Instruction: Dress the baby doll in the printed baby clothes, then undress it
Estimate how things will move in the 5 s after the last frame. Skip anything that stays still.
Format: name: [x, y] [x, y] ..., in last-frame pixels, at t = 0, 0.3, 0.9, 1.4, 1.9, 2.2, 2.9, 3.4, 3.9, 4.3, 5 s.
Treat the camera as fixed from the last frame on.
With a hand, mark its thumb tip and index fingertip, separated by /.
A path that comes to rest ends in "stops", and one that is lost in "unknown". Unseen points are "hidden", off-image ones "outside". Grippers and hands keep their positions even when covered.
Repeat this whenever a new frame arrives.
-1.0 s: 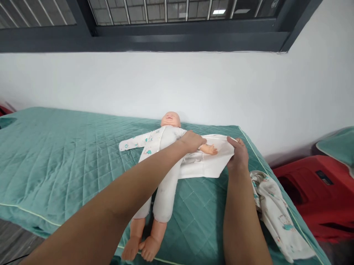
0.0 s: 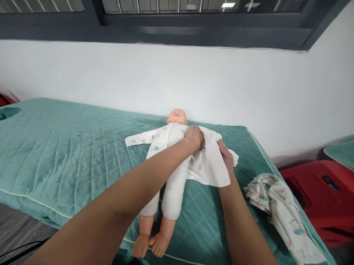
printed baby shirt: [185, 151] [181, 149] [175, 152] [173, 151] [172, 151] [174, 150] [172, 155] [176, 153] stops
left hand: [201, 145]/[202, 139] [191, 138]/[193, 136] [185, 128]/[190, 125] [159, 141]/[164, 138] [148, 176]/[150, 170] [150, 175]/[152, 170] [141, 180]/[143, 178] [141, 182]/[145, 178] [141, 182]/[143, 175] [142, 151]/[138, 140] [139, 141]/[130, 133]

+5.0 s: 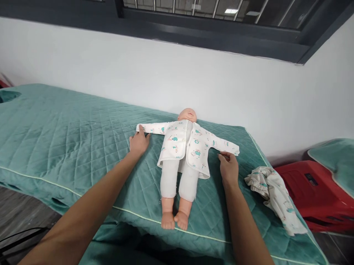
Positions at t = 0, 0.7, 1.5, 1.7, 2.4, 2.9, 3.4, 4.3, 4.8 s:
printed baby shirt: [186, 146] [186, 146] [186, 144] [185, 145] [186, 145] [185, 145] [189, 135] stops
left hand: [149, 133]/[140, 125] [141, 131]/[138, 126] [144, 135]/[137, 128] [143, 135]/[137, 128] [144, 134]/[145, 128] [170, 132]/[177, 136] [178, 122]/[180, 122] [146, 119]/[151, 118] [145, 118]/[149, 118]
right hand: [219, 154]/[221, 153] [218, 152]/[219, 150] [190, 121]/[191, 123] [186, 124]/[186, 123] [211, 152]/[211, 150] [202, 138]/[198, 134] [211, 127]/[198, 128] [222, 134]/[220, 132] [221, 135]/[221, 134]

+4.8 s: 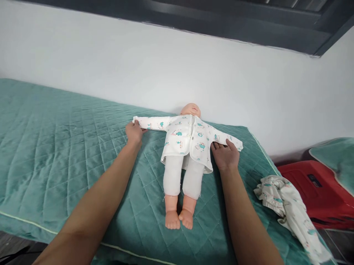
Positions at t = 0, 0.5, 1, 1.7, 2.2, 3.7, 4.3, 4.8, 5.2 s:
printed baby shirt: [189, 140] [188, 140] [188, 140] [188, 139] [188, 139] [186, 143] [184, 146] stops
left hand: [136, 120]/[142, 120] [134, 122]/[135, 120] [138, 129]/[136, 121] [180, 137]/[183, 128] [179, 159]/[185, 146] [151, 156]/[151, 161] unknown
right hand: [225, 139]/[225, 138] [234, 141]/[236, 138] [239, 145]/[251, 141] [199, 142]/[201, 130] [196, 166]/[199, 151] [283, 210]/[277, 200] unknown

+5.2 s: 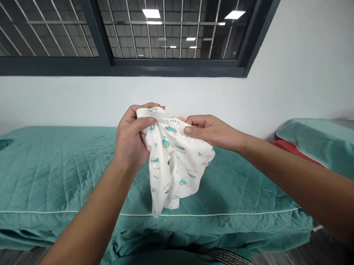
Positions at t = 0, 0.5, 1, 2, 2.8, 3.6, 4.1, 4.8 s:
printed baby pants: [173, 158] [162, 157] [171, 162] [177, 169] [187, 190] [186, 190] [189, 181] [186, 168]
left hand: [157, 120]/[146, 118] [151, 125]/[144, 115] [172, 131]/[171, 133] [181, 153]/[185, 152] [194, 173]/[192, 175] [197, 178]/[198, 180] [195, 174]/[199, 169] [187, 150]/[186, 149]
right hand: [182, 129]/[186, 136] [179, 132]/[178, 133] [176, 136]/[178, 141] [183, 135]/[177, 140] [196, 183]/[192, 181] [200, 180]/[199, 175] [203, 171]/[200, 167] [201, 155]/[197, 152]

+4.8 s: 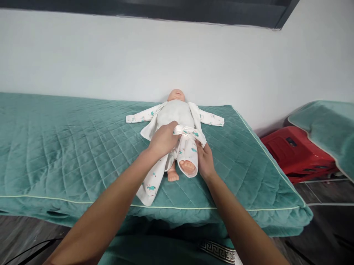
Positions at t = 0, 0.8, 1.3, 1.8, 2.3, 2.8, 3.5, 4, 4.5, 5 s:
printed baby pants: [174, 156] [165, 155] [165, 151] [166, 153] [167, 153] [167, 152] [170, 149] [169, 150] [174, 148] [170, 148]
left hand: [179, 133]/[178, 131] [169, 136]/[169, 135] [168, 144]/[170, 142] [165, 132]/[163, 132] [168, 145]/[170, 137] [167, 137]/[165, 136] [170, 145]/[169, 143] [166, 136]/[169, 138] [171, 148]/[170, 146] [163, 134]/[163, 138]
right hand: [196, 140]/[192, 135] [171, 134]/[173, 132] [176, 130]/[181, 132] [170, 139]/[170, 135] [173, 130]/[180, 130] [169, 137]/[172, 134] [169, 129]/[175, 131] [170, 150]/[167, 145] [169, 136]/[171, 135] [171, 148]/[167, 144]

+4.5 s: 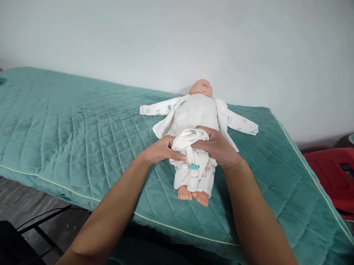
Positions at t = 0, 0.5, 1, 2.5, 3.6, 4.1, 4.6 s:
printed baby pants: [192, 159] [187, 158] [192, 159] [188, 160] [198, 196] [197, 199] [190, 196]
left hand: [188, 159]/[187, 154] [181, 140]/[180, 142] [187, 164]/[186, 156] [180, 154]/[189, 145] [195, 191]/[193, 177] [193, 216]/[186, 192] [176, 201]/[175, 191]
right hand: [189, 142]/[191, 141] [188, 159]/[183, 151] [193, 145]/[188, 140] [187, 149]/[178, 143] [188, 175]/[193, 171] [196, 175]/[190, 175] [189, 176]/[189, 174]

